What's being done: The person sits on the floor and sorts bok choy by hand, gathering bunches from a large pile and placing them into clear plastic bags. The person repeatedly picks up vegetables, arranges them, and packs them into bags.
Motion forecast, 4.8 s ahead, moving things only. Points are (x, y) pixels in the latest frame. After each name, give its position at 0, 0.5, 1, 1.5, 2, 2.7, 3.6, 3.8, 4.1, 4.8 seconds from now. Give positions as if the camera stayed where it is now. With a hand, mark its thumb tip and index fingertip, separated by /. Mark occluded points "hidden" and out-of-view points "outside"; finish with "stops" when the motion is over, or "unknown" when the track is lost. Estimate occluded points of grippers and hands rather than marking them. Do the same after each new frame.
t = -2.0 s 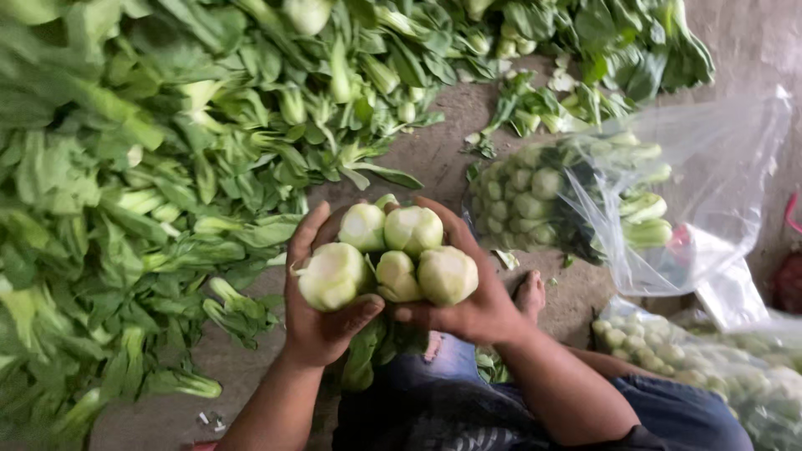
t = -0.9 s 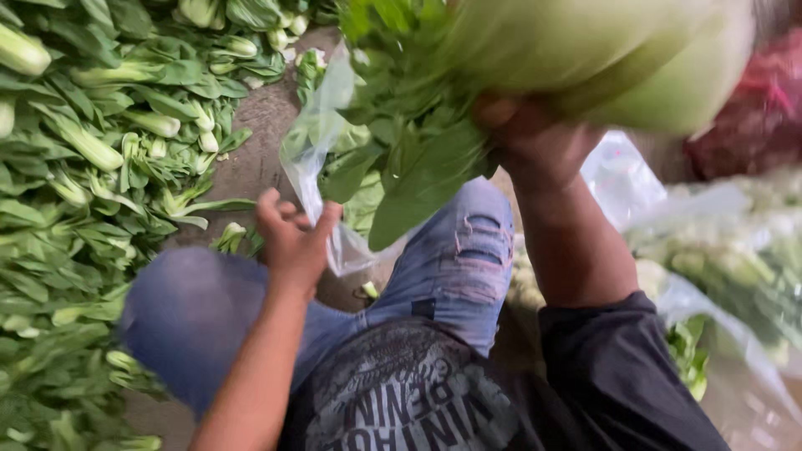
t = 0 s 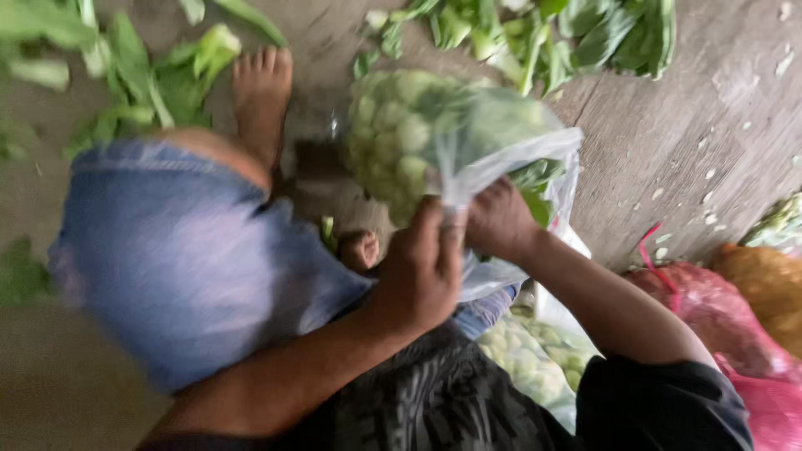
clear plastic bag of bok choy: (457, 157) (433, 154) (439, 167) (440, 165) (445, 171) (454, 172) (463, 151) stops
bunch of five bok choy: (482, 194) (467, 190) (468, 214) (461, 216) (443, 213) (429, 216) hidden hidden hidden hidden
left hand: (453, 220)/(451, 214) (495, 234)/(481, 218) (508, 253)/(493, 244) (515, 268)/(497, 261) (517, 265)/(499, 254) (514, 269)/(500, 258) outside outside outside outside
right hand: (453, 222)/(437, 170) (473, 213)/(458, 186) (466, 233)/(454, 197) (455, 235)/(449, 189) (440, 228)/(429, 178) (440, 237)/(419, 183) (524, 196)/(524, 154) (454, 209)/(471, 167) outside outside

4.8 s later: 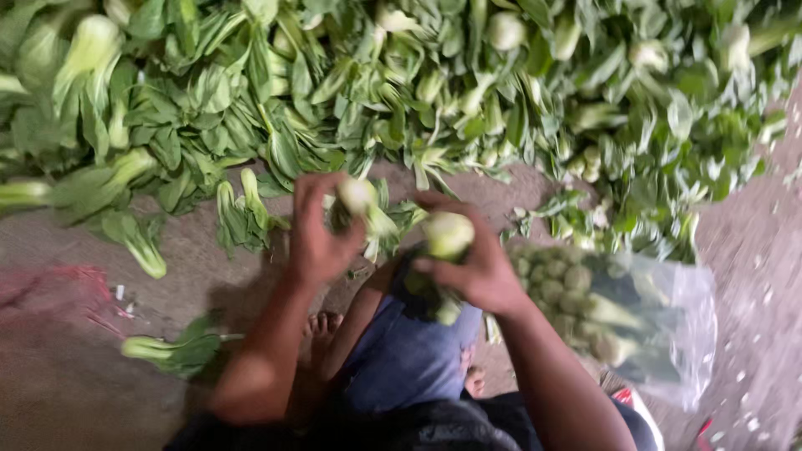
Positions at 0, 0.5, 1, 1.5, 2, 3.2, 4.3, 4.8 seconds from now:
bunch of four bok choy: (445, 248) (452, 331) (618, 420) outside outside (642, 441) (549, 388) (555, 395)
left hand: (364, 207)/(343, 171) (426, 354)/(427, 283) (635, 450)/(606, 343) outside outside (553, 410)/(548, 358) (480, 377)/(492, 355) (477, 376)/(490, 358)
right hand: (422, 269)/(435, 214) (442, 367)/(459, 293) outside/(627, 346) outside outside outside/(674, 387) (563, 398)/(559, 330) (568, 402)/(564, 331)

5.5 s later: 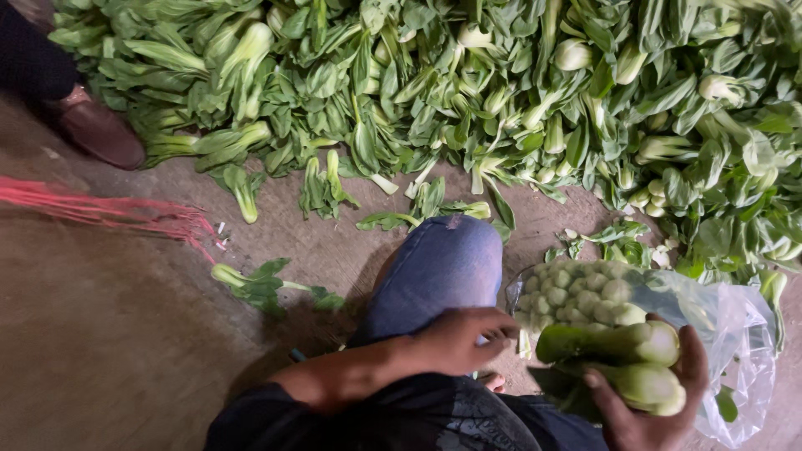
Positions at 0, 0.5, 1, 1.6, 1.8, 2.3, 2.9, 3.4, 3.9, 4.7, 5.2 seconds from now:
clear plastic bag of bok choy: (658, 326) (658, 326) (658, 326) (658, 326) (658, 326) (658, 326) (658, 326) (658, 326) (658, 326) (662, 351) (708, 370)
bunch of four bok choy: (614, 366) (583, 369) (570, 301) (515, 246) (542, 253) (615, 203) (596, 239) (527, 155) (661, 227) (754, 353) (680, 333)
left hand: (504, 344)/(517, 329) (378, 55)/(360, 30) (348, 97)/(344, 72) (465, 251)/(470, 220) (499, 256)/(509, 215) (431, 93)/(429, 83) (388, 80)/(361, 58) (513, 171)/(511, 119) (643, 257)/(634, 174) (685, 276)/(673, 266) (737, 293)/(731, 287)
right hand: (591, 376)/(684, 331) (563, 371)/(616, 334) (551, 303)/(610, 263) (481, 271)/(568, 210) (496, 277)/(595, 215) (618, 199)/(705, 175) (571, 241)/(653, 207) (506, 180)/(598, 135) (581, 267)/(752, 230) (724, 364)/outside (612, 334)/(610, 310)

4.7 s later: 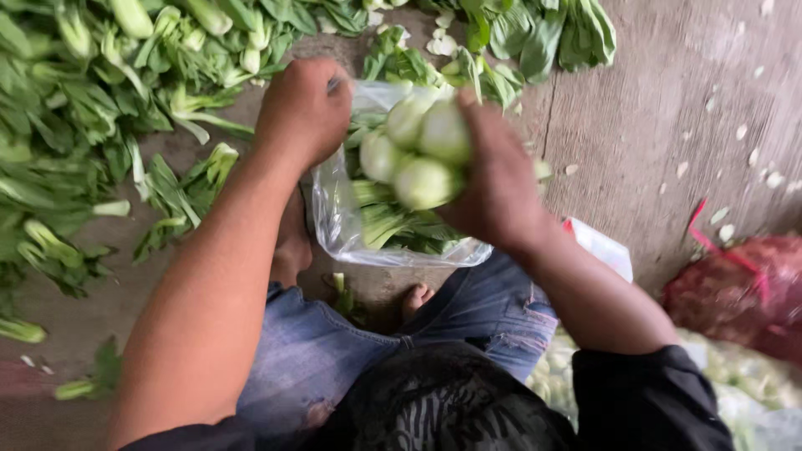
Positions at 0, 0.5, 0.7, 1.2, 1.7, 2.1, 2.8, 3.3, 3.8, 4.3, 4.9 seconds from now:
clear plastic bag of bok choy: (395, 188) (402, 197) (409, 194) (372, 176) (408, 148) (398, 146) (447, 165) (476, 175) (445, 187) stops
bunch of four bok choy: (420, 150) (437, 135) (454, 144) (447, 147) hidden hidden hidden hidden hidden hidden hidden
left hand: (352, 95)/(342, 89) (372, 91)/(366, 88) (367, 97)/(362, 95) (397, 75)/(390, 76) (347, 62)/(337, 63) (337, 147)/(245, 99) outside/(421, 2) (450, 139)/(459, 87) outside outside outside
right hand: (421, 175)/(459, 90) (374, 190)/(368, 162) (378, 196)/(364, 136) (354, 190)/(346, 151) (444, 104)/(454, 94) (470, 121)/(501, 53) (469, 284)/(456, 281) (431, 272)/(422, 275) (319, 271)/(317, 253) (172, 45)/(193, 13) (215, 91)/(218, 41)

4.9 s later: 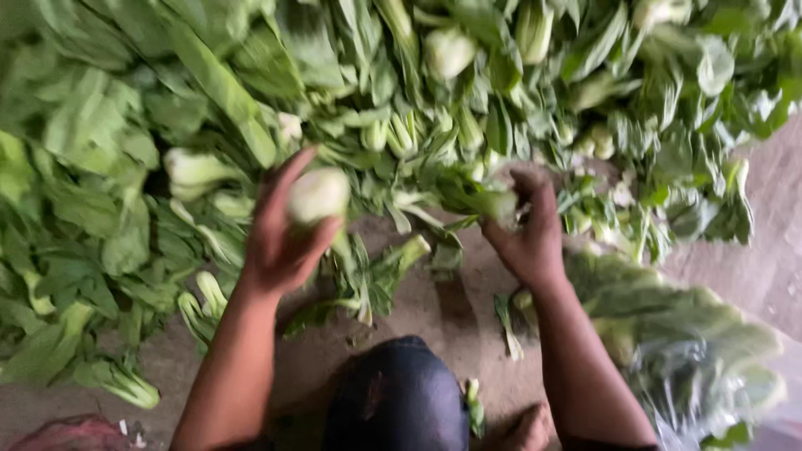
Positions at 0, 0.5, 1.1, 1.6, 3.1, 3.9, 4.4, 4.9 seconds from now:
bunch of long-stemmed bok choy: (318, 200) (475, 186) (517, 277) (522, 212) (578, 207) (620, 270) outside outside
left hand: (341, 220)/(315, 155) (443, 163)/(459, 137) (408, 5)/outside (404, 213)/(401, 145) outside (615, 273)/(608, 205) outside (690, 427)/(634, 374)
right hand: (484, 218)/(509, 178) (459, 194)/(506, 152) (514, 274)/(545, 233) (496, 235)/(559, 169) (564, 213)/(609, 191) (590, 304)/(707, 271) (710, 389)/outside outside

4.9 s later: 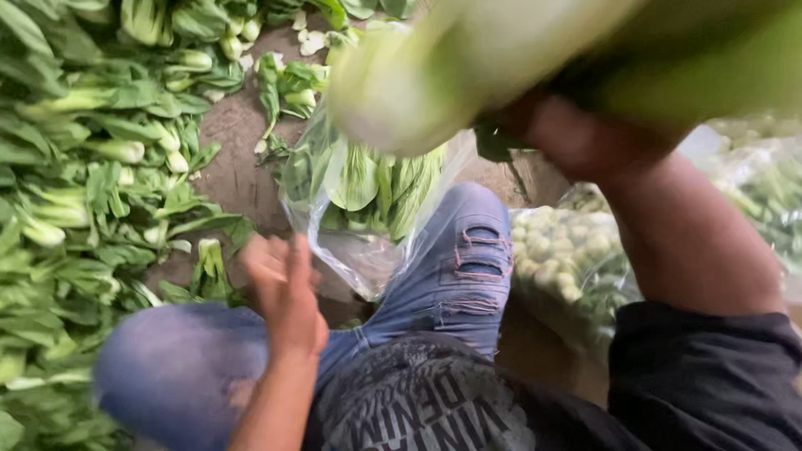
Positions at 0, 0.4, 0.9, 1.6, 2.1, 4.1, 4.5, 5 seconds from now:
clear plastic bag of bok choy: (370, 194) (351, 165) (325, 184) (320, 187) (359, 160) (263, 191) (304, 187) (292, 195)
bunch of long-stemmed bok choy: (526, 63) (392, 194) (365, 205) (363, 194) (337, 157) (336, 203) stops
left hand: (292, 221)/(266, 214) (333, 250)/(330, 242) (319, 242)/(323, 238) (297, 205)/(231, 197) (259, 181)/(261, 179) (283, 167)/(157, 114) (247, 169)/(247, 175) (245, 158)/(250, 166)
right hand: (490, 104)/outside (404, 179)/(351, 172) (407, 213)/(337, 182) (349, 202)/(325, 196) (337, 241)/(312, 229) (351, 167)/(297, 47) (316, 211)/(270, 183) (319, 202)/(284, 157)

